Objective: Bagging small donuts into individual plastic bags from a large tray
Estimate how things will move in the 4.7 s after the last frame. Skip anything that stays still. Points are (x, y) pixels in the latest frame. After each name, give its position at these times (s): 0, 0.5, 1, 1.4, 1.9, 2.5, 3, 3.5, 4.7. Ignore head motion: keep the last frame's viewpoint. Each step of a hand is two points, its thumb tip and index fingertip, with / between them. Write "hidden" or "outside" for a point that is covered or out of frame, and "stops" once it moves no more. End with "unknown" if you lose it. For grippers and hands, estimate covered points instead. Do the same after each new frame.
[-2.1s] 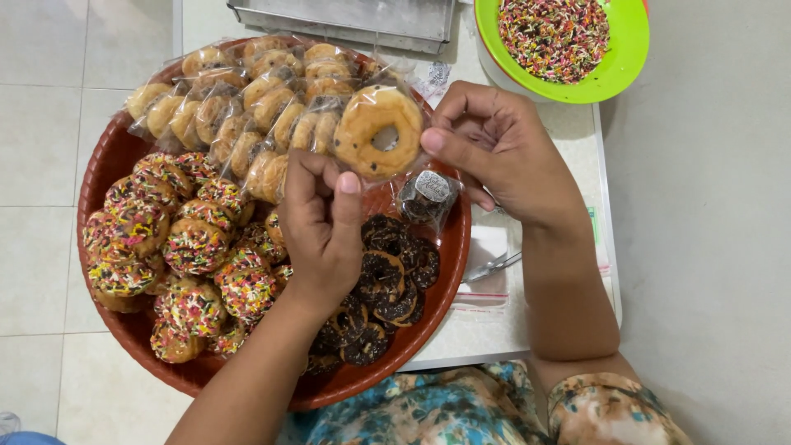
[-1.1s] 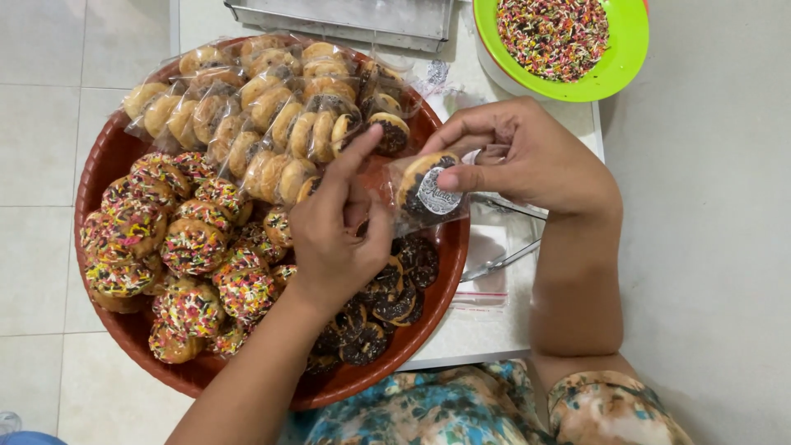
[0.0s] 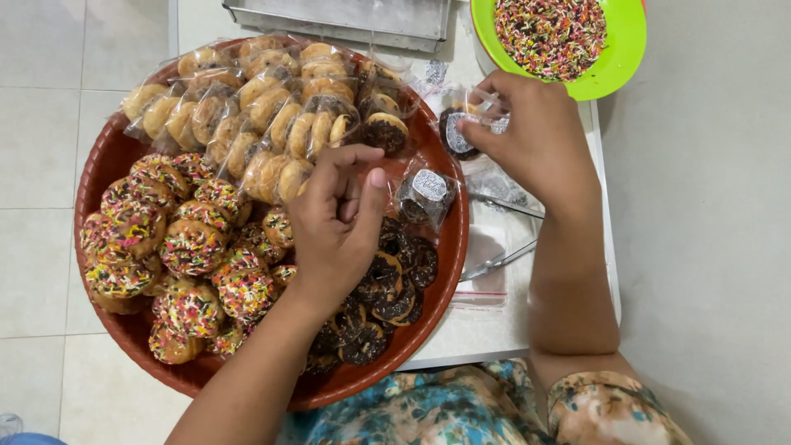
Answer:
bagged chocolate donut: (461, 132) (432, 143) stops
bagged chocolate donut: (384, 133) (384, 133) (382, 130) (398, 178) (392, 169) (399, 166) (420, 186) (417, 182) (432, 190)
round printed paper label: hidden hidden hidden hidden hidden hidden (546, 106) (523, 109) (464, 178)
bunch of clear peel-off plastic strips: (497, 124) (452, 118) (416, 116) (485, 155) (546, 126) hidden hidden (562, 96) (518, 143)
left hand: (377, 174)/(377, 162) (371, 170)/(373, 165) (368, 166)/(361, 143) (417, 190)/(398, 160) (405, 178)/(389, 183) (404, 175)/(387, 185) (427, 198)/(412, 197) (426, 199)/(389, 206) (436, 220)/(405, 193)
right hand: (463, 128)/(475, 110) (431, 141)/(447, 123) (432, 129)/(396, 107) (427, 161)/(429, 159) (534, 136)/(533, 130) (528, 145)/(532, 138) (554, 97)/(562, 86) (534, 100)/(534, 93) (465, 168)/(467, 164)

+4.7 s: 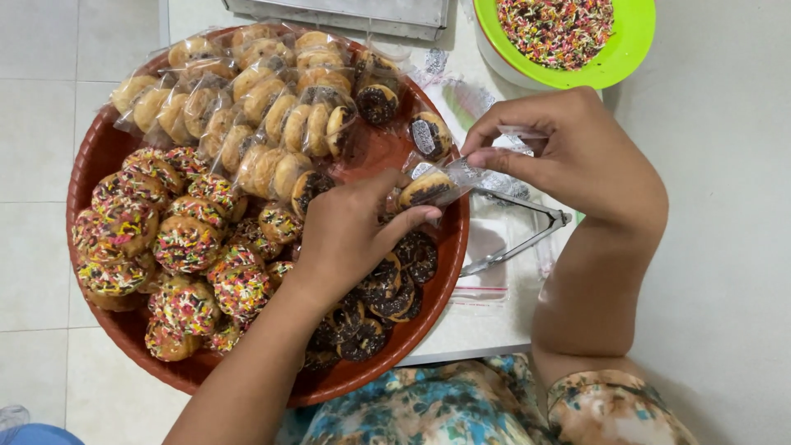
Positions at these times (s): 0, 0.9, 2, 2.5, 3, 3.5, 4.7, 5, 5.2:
bagged chocolate donut: (426, 189) (426, 187) (429, 184) (431, 192) (432, 219) (429, 204) (421, 200) (412, 196) (412, 196)
round printed paper label: (463, 173) (440, 180) (433, 187) (438, 203) (444, 228) (435, 219) hidden hidden hidden
bunch of clear peel-off plastic strips: (519, 136) (515, 128) (492, 146) (486, 151) (489, 153) (491, 155) (455, 177) (444, 166) (440, 165)
left hand: (435, 215)/(403, 188) (427, 199)/(392, 206) (442, 216)/(413, 207) (435, 215)/(404, 199) (426, 219)/(405, 220) (405, 205)/(401, 208) (405, 187)/(384, 204) (398, 180)/(378, 194) (395, 180)/(377, 194)
right hand: (464, 162)/(466, 158) (470, 151)/(452, 152) (439, 182)/(435, 171) (447, 184)/(446, 170) (448, 214)/(447, 205) (442, 191)/(454, 178) (402, 211)/(410, 183) (393, 198)/(404, 188) (392, 190)/(417, 189)

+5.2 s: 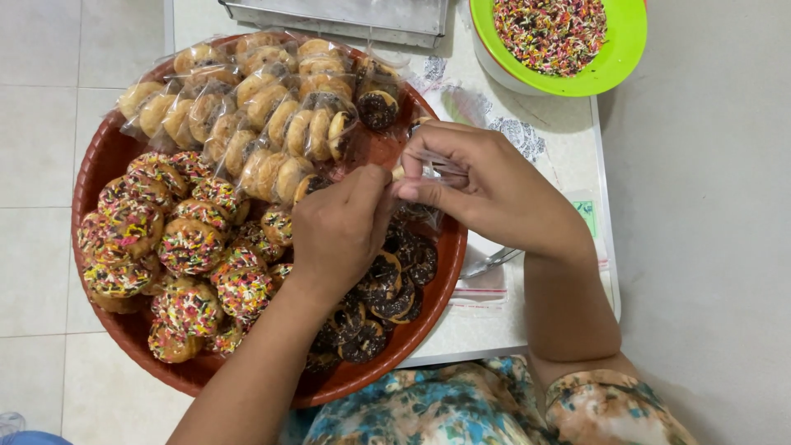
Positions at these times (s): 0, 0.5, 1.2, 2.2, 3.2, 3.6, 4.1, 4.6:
bunch of clear peel-off plastic strips: (440, 167) (473, 152) (568, 40) (483, 117) (566, 59) (571, 47) (571, 42) (559, 26)
left hand: (395, 183)/(378, 196) (404, 194)/(386, 204) (387, 200)/(379, 204) (357, 186)/(357, 192) stops
right hand: (393, 191)/(417, 190) (426, 174)/(438, 177) (506, 79)/(520, 57) (432, 171)/(415, 114) (462, 160)/(508, 86) (499, 69)/(504, 57) (501, 77)/(522, 33) (584, 24)/(545, 71)

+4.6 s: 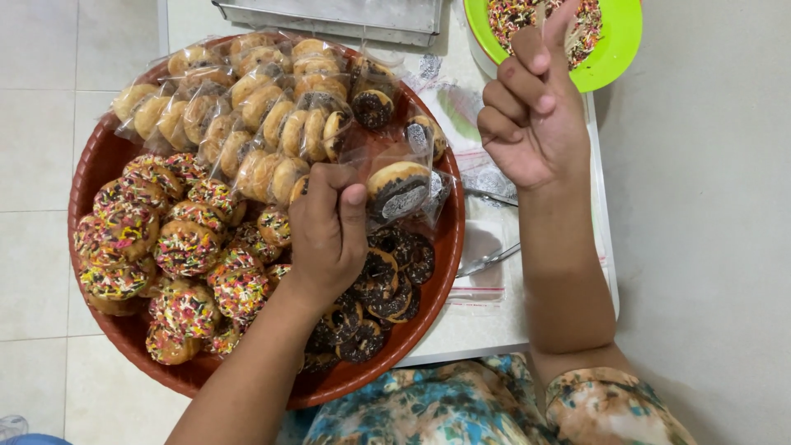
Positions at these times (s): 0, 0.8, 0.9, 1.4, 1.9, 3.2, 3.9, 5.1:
bagged chocolate donut: (399, 189) (397, 187) (396, 187) (392, 184) (392, 186) (416, 175) (410, 151) (416, 171)
bunch of clear peel-off plastic strips: (550, 22) (527, 34) (521, 37) (487, 74) (454, 110) hidden hidden hidden
left hand: (355, 189)/(356, 193) (353, 187)/(354, 192) (354, 187)/(355, 192) (345, 185)/(349, 189) (342, 182)/(346, 186) (386, 176)/(382, 183) (383, 178)/(383, 186) (418, 203)/(403, 158)
right hand: (575, 20)/(537, 68) (484, 45)/(475, 57) (474, 60)/(474, 63) (445, 98)/(446, 127) (410, 154)/(407, 135) (456, 151)/(455, 159) (457, 156)/(455, 166) (476, 158)/(465, 161)

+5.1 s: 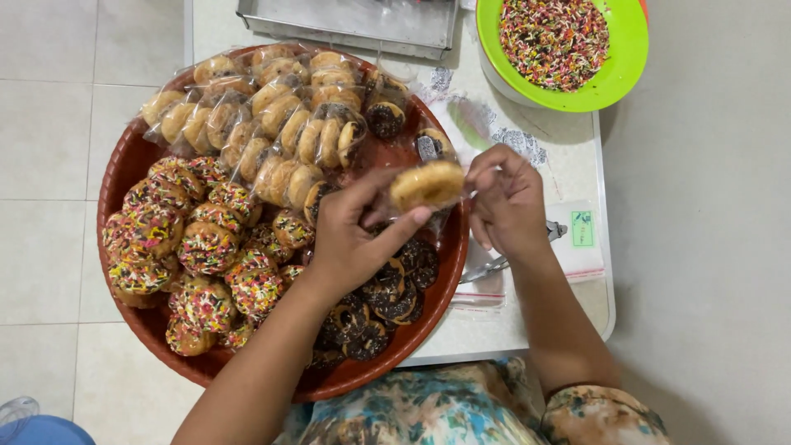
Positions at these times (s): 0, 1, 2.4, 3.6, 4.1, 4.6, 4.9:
bagged chocolate donut: (428, 187) (425, 192) (377, 189) stops
bagged chocolate donut: (386, 117) (386, 117) (421, 202) (411, 188) (422, 199) (430, 211) (433, 214)
round printed paper label: hidden (427, 187) (377, 189) stops
round printed paper label: hidden hidden hidden hidden (491, 116) (464, 201) (464, 204)
bunch of clear peel-off plastic strips: hidden hidden (483, 178) hidden (571, 115) (504, 183) (497, 193)
left hand: (428, 216)/(416, 174) (368, 203)/(390, 182) (432, 212)/(403, 170) (419, 196)/(406, 224) (429, 215)/(430, 184) (431, 223)/(427, 186) (433, 228)/(429, 196)
right hand: (484, 174)/(473, 176) (439, 190)/(450, 175) (435, 191)/(449, 183) (534, 153)/(536, 142) (500, 114)/(520, 112) (465, 198)/(459, 190) (465, 209)/(454, 198)

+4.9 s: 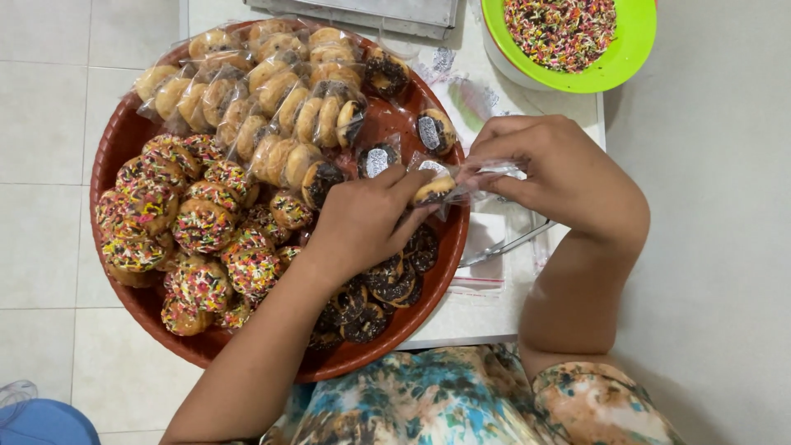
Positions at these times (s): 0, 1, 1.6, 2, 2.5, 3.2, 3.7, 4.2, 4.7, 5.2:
bagged chocolate donut: (434, 192) (432, 191) (430, 195) (428, 191) (435, 200) (431, 200) (437, 210) (434, 214) (425, 176) (429, 180)
round printed paper label: (466, 180) (440, 175) (432, 178) (430, 185) (435, 210) (428, 217) (432, 227) (431, 231) hidden hidden
bunch of clear peel-off plastic strips: (501, 169) (498, 154) (496, 150) (492, 157) (492, 160) (497, 152) (504, 148) (500, 155) (532, 113) (495, 160)
left hand: (434, 207)/(430, 174) (432, 197)/(438, 182) (448, 228)/(444, 165) (445, 226)/(439, 165) (428, 191)/(405, 194) (416, 194)/(407, 204) (408, 197)/(414, 211) (407, 198)/(405, 218) (404, 188)/(386, 200) (416, 184)/(402, 190)
right hand: (467, 186)/(456, 175) (463, 208)/(445, 154) (449, 175)/(445, 163) (445, 186)/(439, 173) (444, 185)/(437, 175) (445, 183)/(455, 175) (470, 190)/(465, 173) (460, 197)/(458, 172) (479, 109)/(460, 119) (437, 177)/(431, 173)

